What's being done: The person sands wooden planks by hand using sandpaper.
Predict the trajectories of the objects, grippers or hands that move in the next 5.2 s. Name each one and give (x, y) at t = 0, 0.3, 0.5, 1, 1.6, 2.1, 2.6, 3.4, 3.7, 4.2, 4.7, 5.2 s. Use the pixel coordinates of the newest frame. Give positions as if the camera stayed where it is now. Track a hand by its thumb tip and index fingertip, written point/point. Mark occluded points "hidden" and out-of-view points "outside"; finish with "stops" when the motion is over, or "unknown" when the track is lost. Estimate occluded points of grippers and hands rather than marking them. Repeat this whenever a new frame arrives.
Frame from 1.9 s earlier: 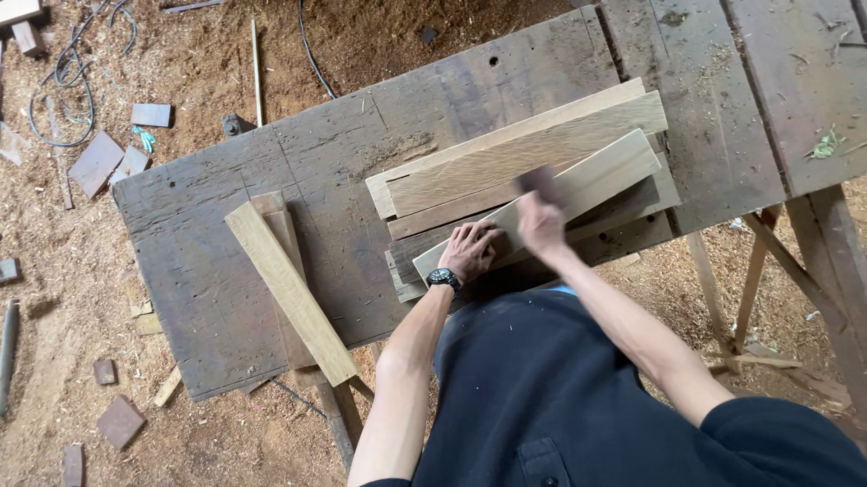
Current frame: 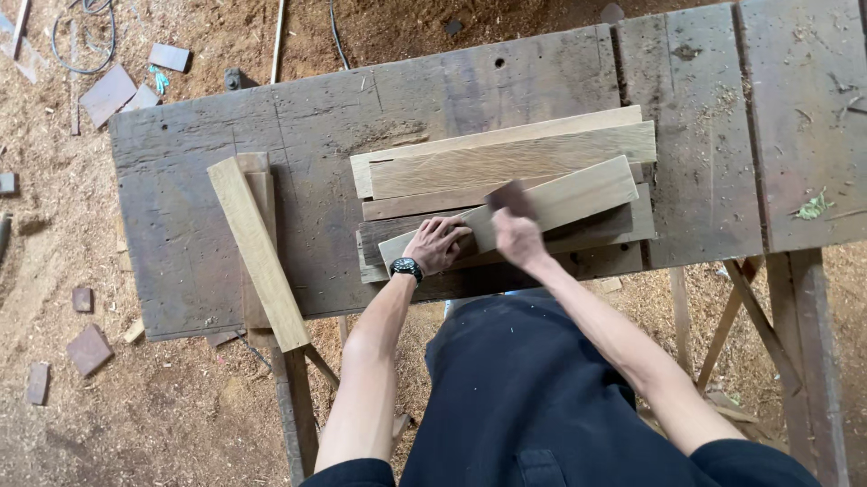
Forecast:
dark sandpaper sheet: (508, 200) (622, 171) (594, 183) (616, 183) (630, 195) (563, 190) (527, 210) (622, 180) (555, 214) (569, 198) (577, 191) (568, 194)
left hand: (452, 250)/(466, 232) (449, 244)/(463, 229) (451, 244)/(466, 227) (453, 246)/(468, 231) (451, 245)/(465, 232) (454, 245)/(464, 230) (455, 242)/(466, 228) (497, 246)/(523, 226) (500, 244)/(527, 224) (505, 242)/(529, 216) stops
right hand: (506, 227)/(502, 224) (596, 182)/(599, 179) (567, 188)/(563, 190) (596, 183)/(594, 189) (609, 187)/(607, 191) (548, 207)/(546, 205) (517, 228)/(516, 229) (600, 181)/(602, 180) (539, 227)/(541, 227) (552, 213)/(553, 218) (562, 204)/(561, 212) (554, 210)/(552, 214)

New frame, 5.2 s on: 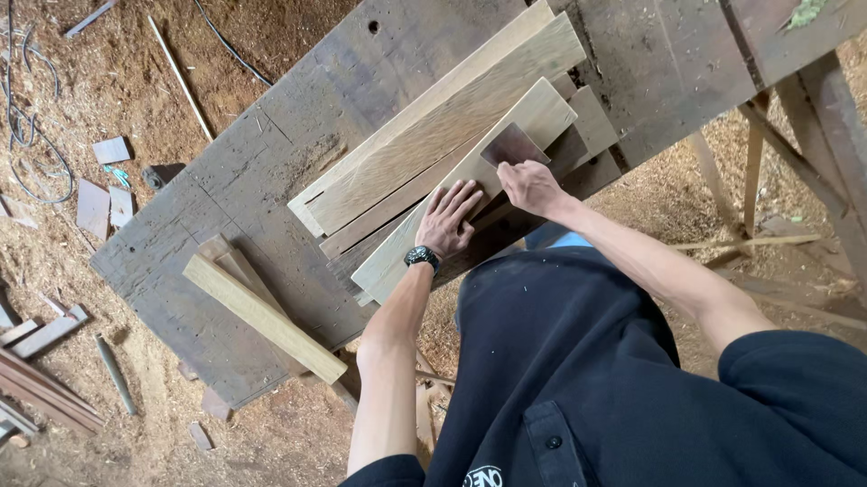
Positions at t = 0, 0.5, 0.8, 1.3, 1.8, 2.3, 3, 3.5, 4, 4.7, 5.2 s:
dark sandpaper sheet: (512, 147) (516, 126) (536, 85) (501, 150) (506, 156) (529, 151) (513, 178) (543, 164) (474, 222) (438, 228) (439, 245)
pale smooth wooden plank: (466, 189) (463, 191) (465, 194) (462, 202) (456, 207) (453, 217) (461, 223) (467, 236) (429, 253) (405, 248) (406, 243)
left hand: (466, 224)/(479, 190) (464, 227)/(477, 192) (463, 229)/(475, 196) (464, 235)/(474, 201) (463, 239)/(471, 208) (461, 239)/(469, 209) (467, 247)/(475, 216) (462, 254)/(457, 222) (416, 253)/(410, 228) (394, 251)/(392, 233) (410, 260)/(392, 225)
right hand: (504, 172)/(506, 175) (509, 155)/(512, 158) (519, 111)/(522, 114) (494, 172)/(501, 176) (484, 173)/(488, 176) (503, 163)/(511, 153) (491, 193)/(501, 183) (514, 170)/(528, 157) (458, 238)/(457, 225) (421, 242)/(420, 239) (424, 268)/(420, 254)

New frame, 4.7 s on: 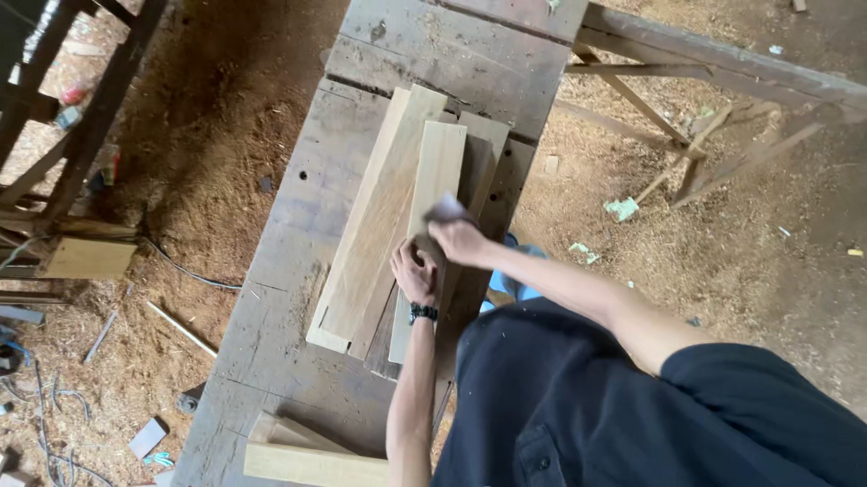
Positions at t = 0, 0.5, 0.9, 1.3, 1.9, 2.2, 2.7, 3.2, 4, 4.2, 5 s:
dark sandpaper sheet: (446, 214) (454, 227) (446, 206) (446, 190) (448, 184) (433, 249) (420, 242) (438, 221) (452, 172) (438, 196) (428, 213)
pale smooth wooden plank: (427, 241) (425, 239) (419, 237) (423, 229) (419, 232) (421, 228) (414, 229) (418, 222) (421, 213) (418, 213) (424, 210)
left hand: (418, 248)/(410, 233) (436, 253)/(406, 230) (437, 282)/(405, 251) (440, 271)/(408, 240) (428, 269)/(400, 244) (409, 263)/(397, 246) (405, 260)/(393, 246) (408, 253)/(397, 238) (406, 249)/(397, 233) (404, 247)/(396, 232) (404, 248)/(385, 229)
right hand: (438, 233)/(436, 232) (451, 256)/(442, 244) (440, 228)/(437, 224) (434, 208)/(436, 206) (436, 200)/(439, 202) (433, 273)/(428, 263) (417, 265)/(418, 257) (432, 246)/(431, 241) (437, 192)/(439, 187) (428, 219)/(428, 217) (430, 234)/(426, 229)

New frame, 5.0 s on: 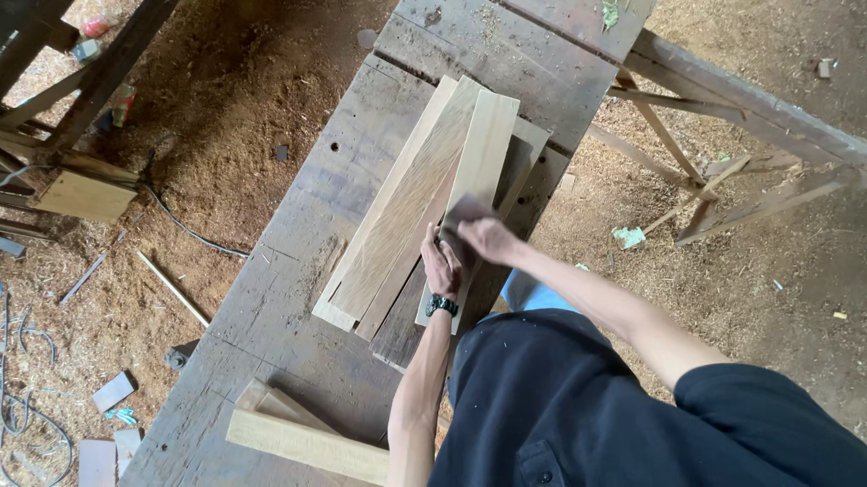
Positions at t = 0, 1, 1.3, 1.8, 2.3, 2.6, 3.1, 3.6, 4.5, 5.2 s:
dark sandpaper sheet: (467, 214) (459, 227) (472, 192) (457, 215) (453, 212) (439, 258) (440, 215) (437, 225) (431, 218) (432, 239)
left hand: (443, 245)/(428, 225) (441, 244)/(417, 224) (441, 242)/(420, 224) (464, 245)/(456, 220) (455, 228)/(462, 213) (437, 282)/(446, 256) (453, 236)/(457, 211) (453, 243)/(454, 222) (443, 235)/(443, 209) (440, 258)/(442, 232)
right hand: (467, 235)/(464, 230) (468, 246)/(462, 243) (466, 217)/(465, 215) (473, 243)/(461, 233) (476, 187)/(472, 166) (458, 205)/(466, 175) (471, 203)/(467, 178) (481, 210)/(469, 181) stops

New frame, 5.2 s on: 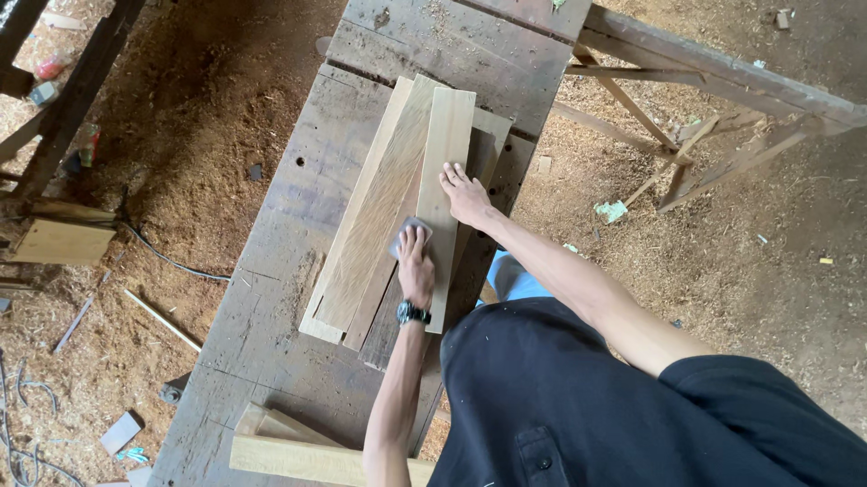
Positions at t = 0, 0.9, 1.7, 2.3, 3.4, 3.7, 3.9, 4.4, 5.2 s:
dark sandpaper sheet: (410, 237) (406, 244) (412, 242) (413, 248) (405, 251) (404, 261) (401, 237) (394, 290) (385, 320)
left hand: (421, 255)/(420, 229) (422, 255)/(415, 232) (425, 257)/(422, 233) (424, 259)/(419, 236) (415, 269)/(415, 243) (414, 280)/(416, 250) (410, 251)/(412, 222) (409, 304)/(405, 282) (399, 329)/(392, 309)
right hand: (459, 203)/(443, 174) (461, 206)/(444, 177) (461, 207)/(445, 178) (457, 203)/(442, 176) (446, 199)/(436, 172) (445, 199)/(434, 174) (444, 201)/(434, 175) stops

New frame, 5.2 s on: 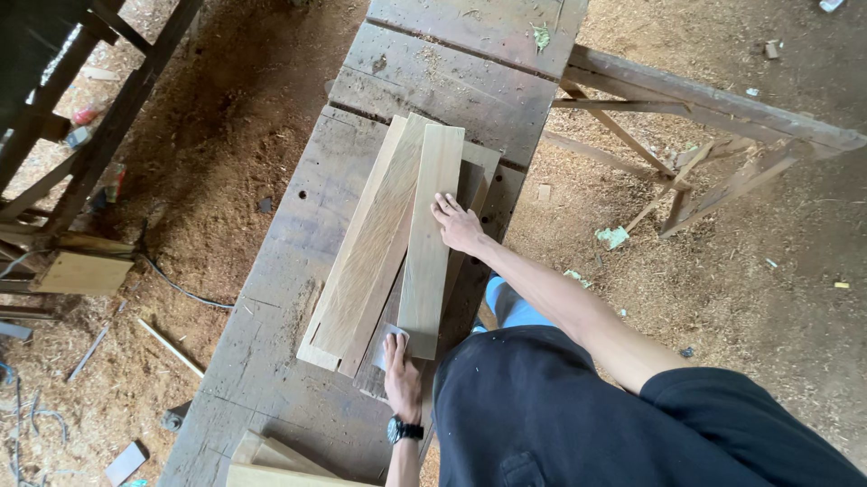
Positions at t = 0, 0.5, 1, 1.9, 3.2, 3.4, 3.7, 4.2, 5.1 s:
dark sandpaper sheet: (392, 346) (399, 299) (392, 316) (415, 288) (405, 353) (403, 324) (402, 331) (404, 309) (402, 281)
left hand: (405, 356)/(398, 335) (410, 317)/(405, 289) (407, 319)/(398, 302) (430, 304)/(428, 278) (419, 353)/(410, 335) (417, 326)/(410, 307) (417, 339)/(412, 315) (416, 317)/(409, 296) (414, 296)/(416, 272)
right hand: (444, 230)/(434, 205) (445, 226)/(434, 201) (443, 225)/(432, 201) (441, 229)/(430, 204) (450, 232)/(440, 204) (444, 239)/(434, 211) (434, 240)/(435, 207) stops

